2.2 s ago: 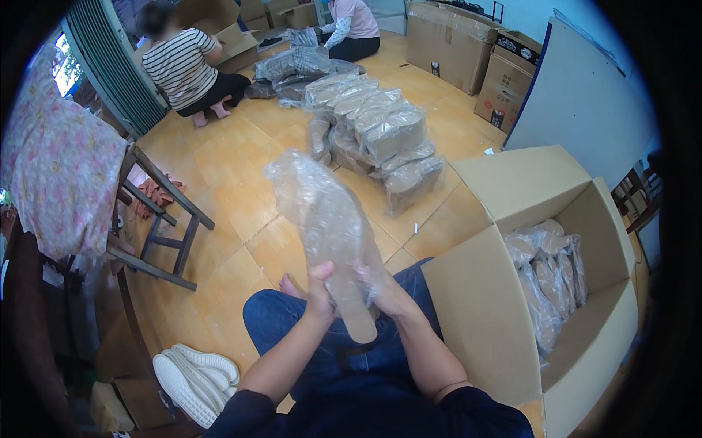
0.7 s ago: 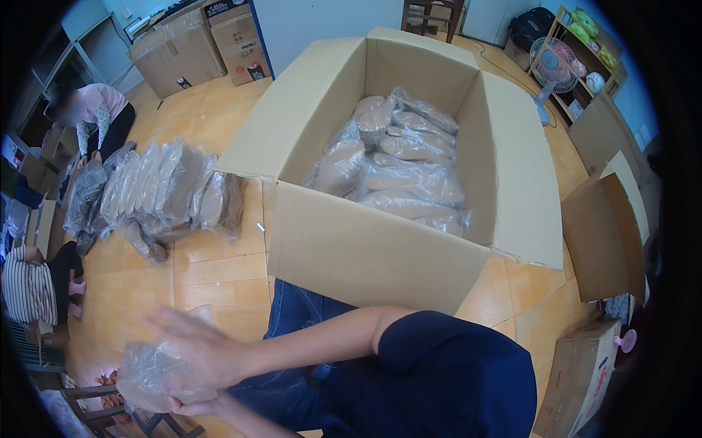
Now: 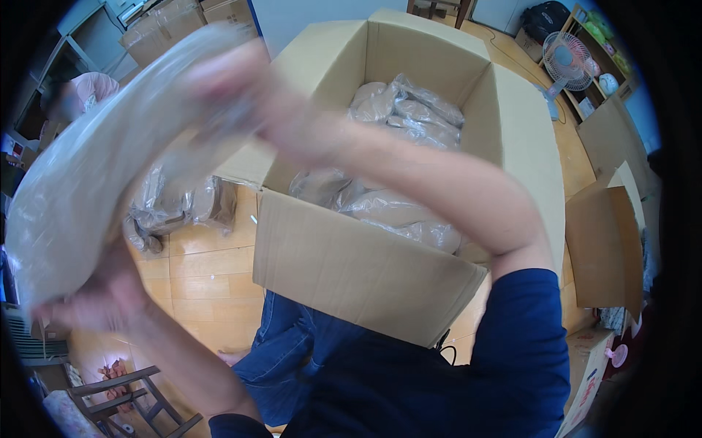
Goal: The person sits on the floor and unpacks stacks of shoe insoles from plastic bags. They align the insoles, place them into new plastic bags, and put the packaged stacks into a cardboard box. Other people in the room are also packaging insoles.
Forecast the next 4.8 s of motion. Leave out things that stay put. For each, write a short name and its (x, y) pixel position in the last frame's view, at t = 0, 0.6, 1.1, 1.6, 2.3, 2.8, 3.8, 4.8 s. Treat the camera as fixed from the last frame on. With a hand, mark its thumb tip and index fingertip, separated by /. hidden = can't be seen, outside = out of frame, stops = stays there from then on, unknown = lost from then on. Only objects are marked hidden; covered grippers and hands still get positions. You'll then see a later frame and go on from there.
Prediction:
bagged stack of tan insoles: (110, 164) (346, 134) (354, 147) (347, 169) (343, 167) (345, 168) (332, 162) (339, 177)
left hand: (39, 293)/(43, 207) (289, 137)/(286, 147) (358, 181)/(329, 143) (369, 170)/(346, 140) (354, 165)/(338, 145) (362, 174)/(338, 148) (342, 230)/(342, 203) (253, 316)/(246, 307)
right hand: (201, 87)/(169, 110) (386, 98)/(363, 125) (368, 115)/(353, 132) (373, 119)/(363, 139) (374, 182)/(381, 181) (363, 197)/(382, 185) (358, 174)/(364, 141) (365, 71)/(359, 80)

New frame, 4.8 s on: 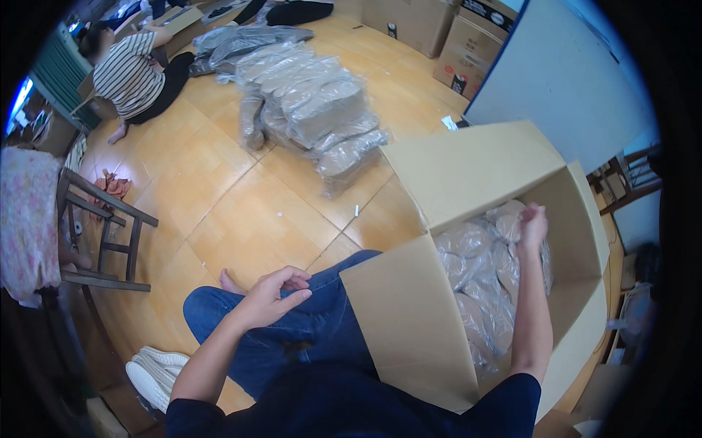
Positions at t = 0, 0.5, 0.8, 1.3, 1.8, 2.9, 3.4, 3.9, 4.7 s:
stack of tan insoles: (252, 120) (252, 120) (252, 120) (240, 150) (213, 217) (177, 221) (203, 214) (174, 254) (179, 259)
clear plastic bag: (252, 120) (252, 120) (252, 120) (240, 150) (212, 214) (177, 221) (200, 208) (169, 242) (171, 242)
left hand: (306, 292)/(304, 278) (292, 259)/(290, 247) (293, 252)/(288, 239) (261, 221)/(265, 223) (200, 222)/(231, 210) (166, 260)/(188, 218) (162, 237)/(181, 194) (154, 270)/(167, 222) (152, 282)/(173, 222)
right hand: (536, 203)/(525, 202) (286, 126)/(293, 128) (250, 146)/(269, 143) (252, 153)/(252, 165) (222, 277)/(226, 284) (267, 269)/(293, 231) (268, 239)/(276, 220) (211, 296)/(205, 279) (216, 296)/(210, 241)

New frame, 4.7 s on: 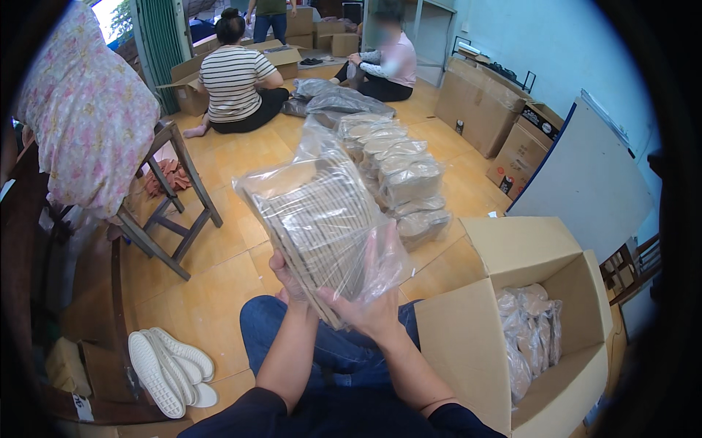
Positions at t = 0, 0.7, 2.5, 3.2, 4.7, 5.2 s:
stack of tan insoles: (324, 241) (353, 236) (362, 269) (392, 285) (347, 268) (341, 275)
clear plastic bag: (324, 224) (351, 220) (344, 196) (267, 204) (262, 292) (262, 292)
left hand: (276, 252)/(307, 215) (362, 256)/(333, 218) (310, 111)/(318, 105) (237, 225)/(243, 229) (337, 264)/(327, 258) (351, 285)/(317, 259)
right hand: (333, 285)/(377, 231) (366, 285)/(354, 240) (381, 300)/(354, 276) (435, 299)/(396, 275) (341, 274)/(369, 251) (357, 268)/(366, 266)

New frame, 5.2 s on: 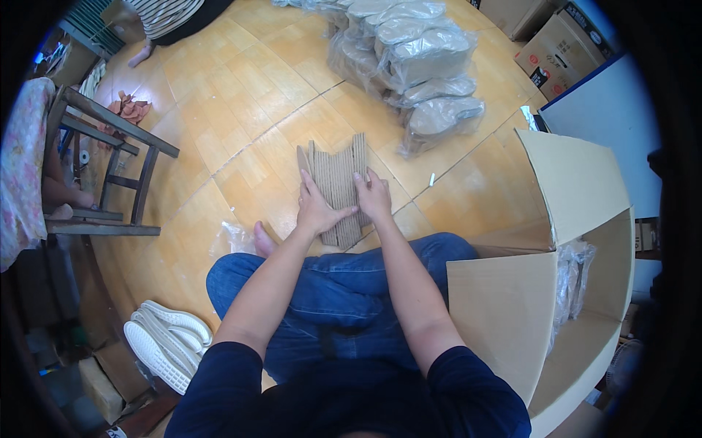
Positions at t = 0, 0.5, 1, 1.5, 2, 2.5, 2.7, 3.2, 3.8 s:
stack of tan insoles: (335, 192) (338, 188) (333, 193) (334, 194) (334, 190) (322, 159) (366, 165) (365, 174) (336, 160)
small bunch of tan insoles: hidden (358, 181) (367, 179) (374, 193) stops
left hand: (349, 203)/(299, 171) (352, 204)/(298, 167) (354, 205)/(304, 163) (347, 206)/(305, 158) (340, 200)/(297, 161) (332, 172)/(282, 140) (368, 191)/(331, 139) (373, 196)/(346, 144) (327, 163)/(331, 143)
right hand: (356, 177)/(369, 170) (358, 172)/(372, 166) (376, 179)/(397, 162) (345, 184)/(360, 167) (350, 192)/(371, 165) (346, 173)/(368, 153) (357, 170)/(393, 148) (370, 163)/(387, 141) (406, 161)/(402, 154)

